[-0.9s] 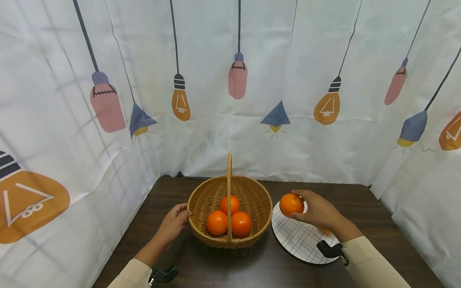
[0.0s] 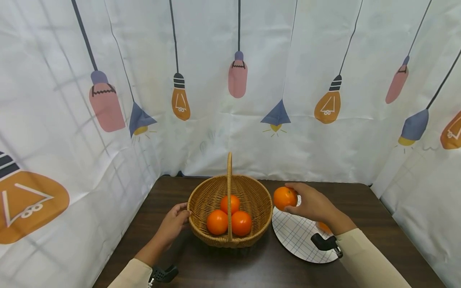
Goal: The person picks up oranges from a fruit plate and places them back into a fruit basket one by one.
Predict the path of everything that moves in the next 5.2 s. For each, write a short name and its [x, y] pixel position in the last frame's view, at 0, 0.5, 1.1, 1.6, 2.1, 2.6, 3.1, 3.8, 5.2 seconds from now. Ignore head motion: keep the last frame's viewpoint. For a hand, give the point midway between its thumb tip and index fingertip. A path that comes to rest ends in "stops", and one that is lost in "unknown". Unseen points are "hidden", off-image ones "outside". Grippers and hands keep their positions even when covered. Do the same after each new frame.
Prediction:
orange: [285, 198] [281, 196] [272, 194] [262, 199] [244, 202] stops
right hand: [280, 200] [275, 197] [266, 194] [262, 193] [270, 197] [285, 203] [296, 207] [312, 213] [325, 220]

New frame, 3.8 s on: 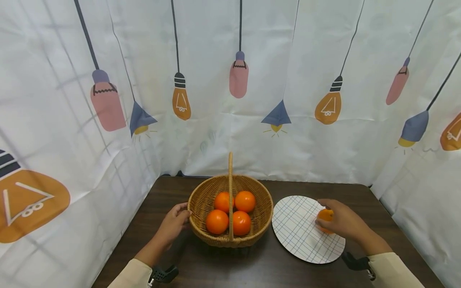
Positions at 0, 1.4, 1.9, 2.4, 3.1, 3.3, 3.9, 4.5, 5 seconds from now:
orange: [326, 222] [328, 221] [328, 221] [329, 221] [317, 217] [314, 214] [306, 208] [298, 202] [290, 199]
right hand: [312, 214] [325, 221] [325, 221] [323, 222] [313, 217] [308, 215] [301, 208] [293, 202] [283, 199]

